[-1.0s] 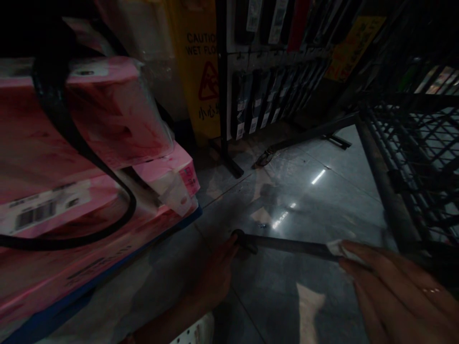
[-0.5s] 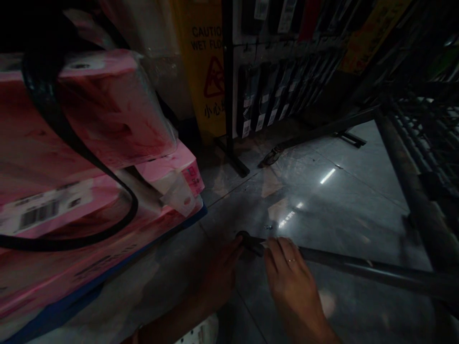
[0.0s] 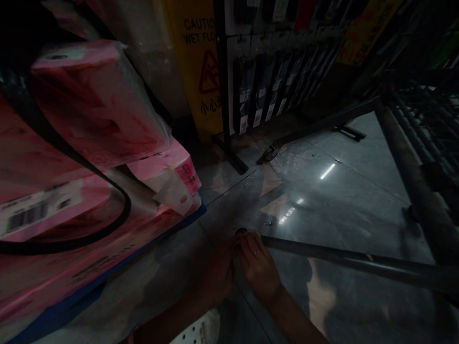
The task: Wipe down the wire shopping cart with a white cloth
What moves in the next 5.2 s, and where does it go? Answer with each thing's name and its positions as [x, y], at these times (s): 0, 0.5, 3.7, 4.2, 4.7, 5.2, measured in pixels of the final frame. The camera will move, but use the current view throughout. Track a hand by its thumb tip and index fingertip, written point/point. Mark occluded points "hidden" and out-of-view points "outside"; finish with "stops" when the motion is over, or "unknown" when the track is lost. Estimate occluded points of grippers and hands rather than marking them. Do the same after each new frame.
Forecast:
wire shopping cart: [427, 153] outside hidden hidden hidden hidden
right hand: [242, 257]/[234, 244] [256, 267]/[241, 256] outside unknown

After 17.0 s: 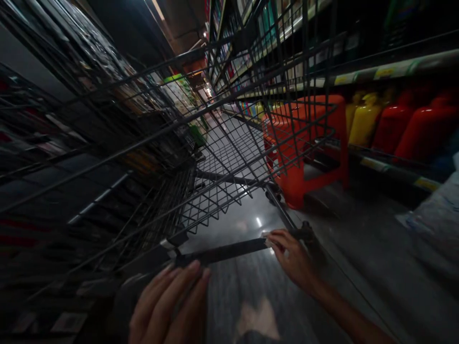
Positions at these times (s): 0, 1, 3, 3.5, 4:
white cloth: [268, 239] [284, 252] [273, 213] [272, 220] [279, 247]
wire shopping cart: [208, 158] [223, 161] hidden hidden [214, 169]
left hand: [198, 286]/[211, 269] [208, 246]/[198, 222] unknown
right hand: [272, 242]/[264, 238] [288, 253]/[278, 247] [275, 216]/[269, 215] [275, 223]/[270, 227] [287, 246]/[277, 253]

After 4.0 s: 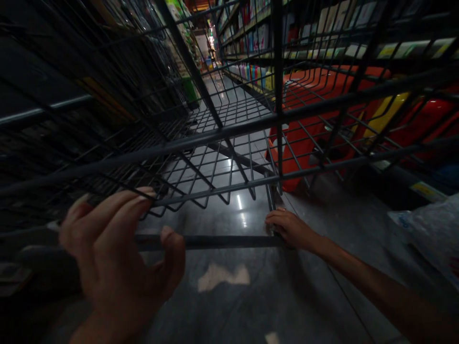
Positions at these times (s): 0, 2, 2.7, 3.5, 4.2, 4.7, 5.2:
white cloth: [270, 226] hidden [131, 274] [93, 258] [166, 251] [14, 271] [140, 259]
wire shopping cart: [215, 119] [122, 110] [94, 126] [65, 122] [67, 114] [87, 108] [77, 114]
left hand: [179, 229]/[155, 191] [151, 270]/[163, 248] [111, 302]/[127, 251] [85, 278]/[64, 276] [52, 270]/[64, 265] [75, 251]/[94, 247] [67, 261]/[93, 254]

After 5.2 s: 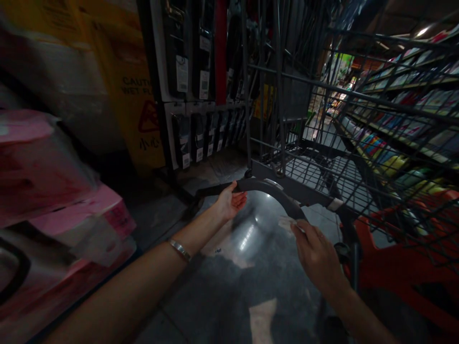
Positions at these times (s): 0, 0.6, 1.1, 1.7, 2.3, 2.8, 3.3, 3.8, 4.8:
white cloth: [287, 224] [298, 218] [310, 245] [278, 202] [330, 223] [328, 221] [339, 204] [392, 236] outside
wire shopping cart: [330, 134] [335, 134] [345, 133] [348, 134] [353, 137] [364, 138] [413, 127] [421, 127] outside
left hand: [234, 183]/[243, 190] [241, 166]/[240, 156] [253, 139]/[254, 151] [255, 139]/[255, 152] [252, 142]/[255, 153] [252, 141]/[253, 153] [293, 172]/[307, 149] [287, 185]/[324, 164] [306, 186]/[354, 162]
right hand: [299, 236]/[288, 226] [305, 231]/[299, 225] [318, 253]/[312, 250] [288, 213]/[279, 206] [341, 239]/[333, 230] [342, 237]/[328, 227] [356, 217]/[340, 208] [407, 254]/[395, 242] outside

